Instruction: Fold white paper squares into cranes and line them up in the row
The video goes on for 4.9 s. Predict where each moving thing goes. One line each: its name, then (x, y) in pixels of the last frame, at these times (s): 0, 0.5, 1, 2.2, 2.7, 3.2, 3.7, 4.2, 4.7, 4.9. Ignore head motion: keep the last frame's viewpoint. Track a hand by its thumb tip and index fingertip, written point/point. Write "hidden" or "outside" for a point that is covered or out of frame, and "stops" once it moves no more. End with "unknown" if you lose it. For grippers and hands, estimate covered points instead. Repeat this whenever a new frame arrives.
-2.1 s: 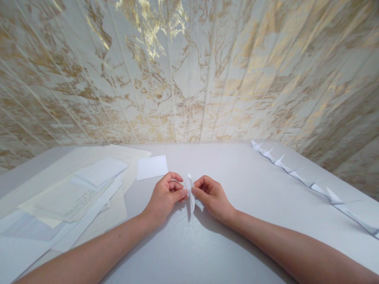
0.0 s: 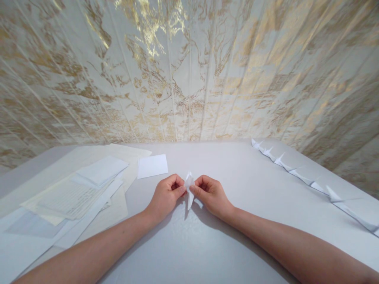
left hand: (187, 188)/(183, 192) (188, 189)/(182, 191) (191, 190)/(187, 190) (190, 184)/(183, 197) (188, 183)/(182, 190) (194, 195)/(193, 189) (190, 187)/(186, 192) stops
right hand: (190, 186)/(196, 191) (190, 187)/(196, 192) (190, 189)/(196, 186) (190, 187)/(195, 196) (186, 196)/(193, 202) (191, 198)/(191, 199) (193, 196)/(192, 199) (187, 196)/(193, 203) (189, 197)/(193, 204) (187, 195)/(195, 204)

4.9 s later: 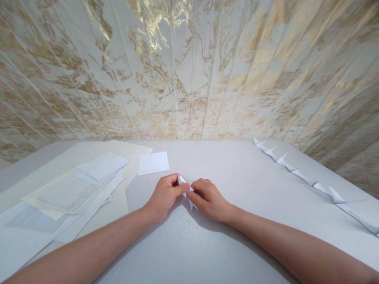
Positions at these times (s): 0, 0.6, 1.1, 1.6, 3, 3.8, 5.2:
partly folded white paper crane: (187, 191) (188, 191) (189, 189) (192, 183) (189, 187) (192, 190) (191, 196)
left hand: (191, 186)/(186, 189) (193, 184)/(185, 191) (190, 180)/(185, 189) (189, 185)/(184, 184) (190, 187)/(186, 190) (193, 193)/(192, 191) (185, 194)/(191, 194)
right hand: (188, 193)/(196, 202) (188, 189)/(198, 200) (194, 186)/(201, 198) (196, 181)/(200, 194) (189, 193)/(192, 195) (197, 187)/(199, 195) (199, 192)/(197, 194)

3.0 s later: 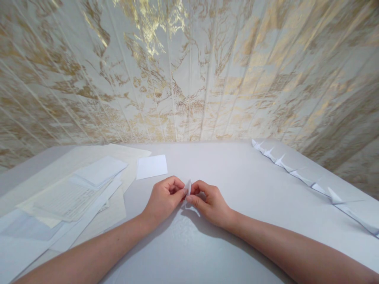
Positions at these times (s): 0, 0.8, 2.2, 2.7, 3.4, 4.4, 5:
partly folded white paper crane: (188, 191) (190, 193) (190, 199) (191, 200) (190, 192) (189, 191) (189, 189)
left hand: (188, 191)/(185, 193) (192, 197)/(190, 195) (184, 198)/(189, 197) (182, 201)/(190, 197) (185, 193)/(188, 199) (188, 193)/(183, 197) (190, 193)/(186, 189)
right hand: (187, 196)/(191, 199) (196, 190)/(198, 198) (198, 196)/(196, 197) (197, 205)/(191, 196) (194, 192)/(195, 198) (194, 191)/(196, 195) (194, 192)/(194, 186)

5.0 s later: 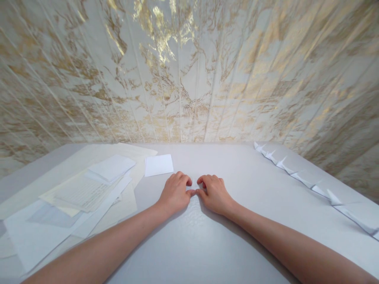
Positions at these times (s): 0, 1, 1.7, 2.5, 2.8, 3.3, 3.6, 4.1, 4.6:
left hand: (195, 191)/(191, 187) (200, 188)/(196, 195) (201, 190)/(196, 198) (194, 181)/(197, 193) (199, 193)/(199, 183) (198, 196)/(198, 183) (197, 192)/(195, 182) (189, 190)/(195, 180) (187, 191)/(189, 173)
right hand: (198, 189)/(199, 184) (199, 184)/(200, 187) (194, 186)/(200, 193) (200, 183)/(200, 186) (199, 184)/(198, 182) (201, 183)/(199, 180) (198, 189)/(202, 177) (197, 196)/(197, 195) (200, 198)/(197, 195)

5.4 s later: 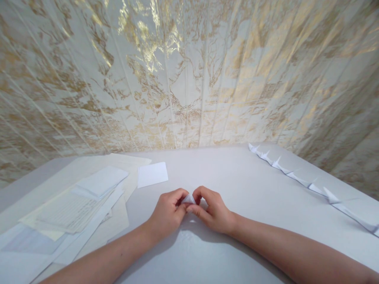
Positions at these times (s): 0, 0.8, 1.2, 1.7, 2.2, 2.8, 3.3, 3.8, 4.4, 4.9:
partly folded white paper crane: (189, 200) (193, 207) (191, 194) (188, 202) (190, 199) (191, 196) (191, 194) (188, 199) (188, 200) (190, 197)
left hand: (189, 203)/(189, 208) (197, 213)/(193, 225) (186, 193)/(185, 192) (185, 196)/(185, 201) (183, 196)/(184, 200) (183, 194)/(183, 198) (184, 197)/(184, 198) (188, 195)/(185, 197) (186, 195)/(184, 199) (185, 195)/(185, 196)
right hand: (190, 205)/(194, 206) (193, 197)/(199, 213) (192, 197)/(195, 204) (191, 201)/(192, 206) (191, 197)/(192, 201) (193, 194)/(197, 198) (191, 195)/(196, 196) (189, 201)/(195, 203) (187, 202)/(194, 204) (188, 198)/(197, 201)

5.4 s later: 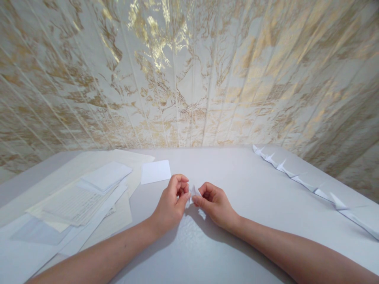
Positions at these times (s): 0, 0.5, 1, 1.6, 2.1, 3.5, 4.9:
partly folded white paper crane: (194, 195) (194, 193) (199, 189) (197, 190) (194, 194) (195, 193) (197, 190)
left hand: (189, 193)/(188, 184) (190, 193)/(186, 186) (201, 202)/(192, 201) (195, 194)/(192, 192) (191, 193)/(187, 195) (192, 193)/(188, 195) (195, 200)/(190, 205)
right hand: (192, 196)/(200, 200) (193, 195)/(202, 198) (197, 190)/(204, 194) (194, 194)/(200, 193) (193, 196)/(201, 198) (192, 196)/(195, 199) (195, 193)/(197, 195)

